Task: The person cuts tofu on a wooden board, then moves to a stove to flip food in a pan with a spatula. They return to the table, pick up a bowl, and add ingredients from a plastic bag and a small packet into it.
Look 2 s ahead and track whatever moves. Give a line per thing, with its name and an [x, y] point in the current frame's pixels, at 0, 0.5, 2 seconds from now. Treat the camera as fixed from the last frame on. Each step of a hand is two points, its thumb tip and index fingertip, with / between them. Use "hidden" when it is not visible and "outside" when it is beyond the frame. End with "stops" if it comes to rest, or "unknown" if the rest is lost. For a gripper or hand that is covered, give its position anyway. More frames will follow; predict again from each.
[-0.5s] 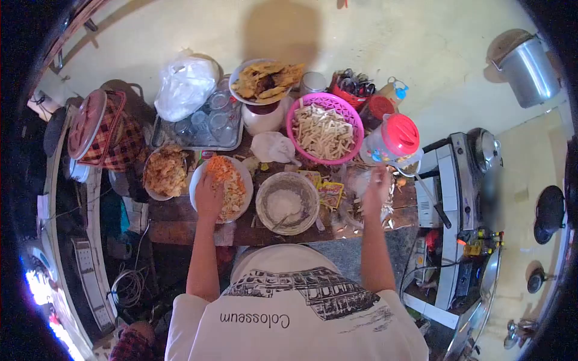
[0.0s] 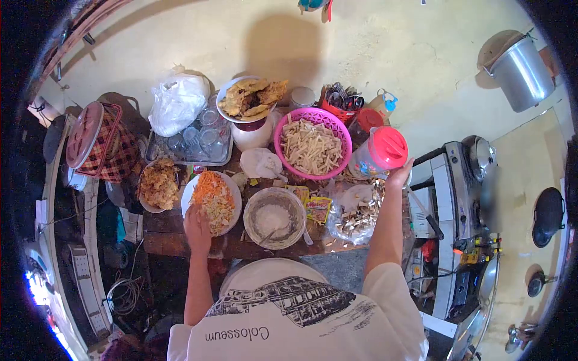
plastic pitcher with pink-red lid: [380, 153] [380, 153] [327, 200]
left hand: [202, 215]/[196, 205] [197, 227]/[191, 217] [213, 224]/[208, 211]
right hand: [413, 158]/[400, 148] [411, 158]/[410, 147] [337, 199]/[360, 150]

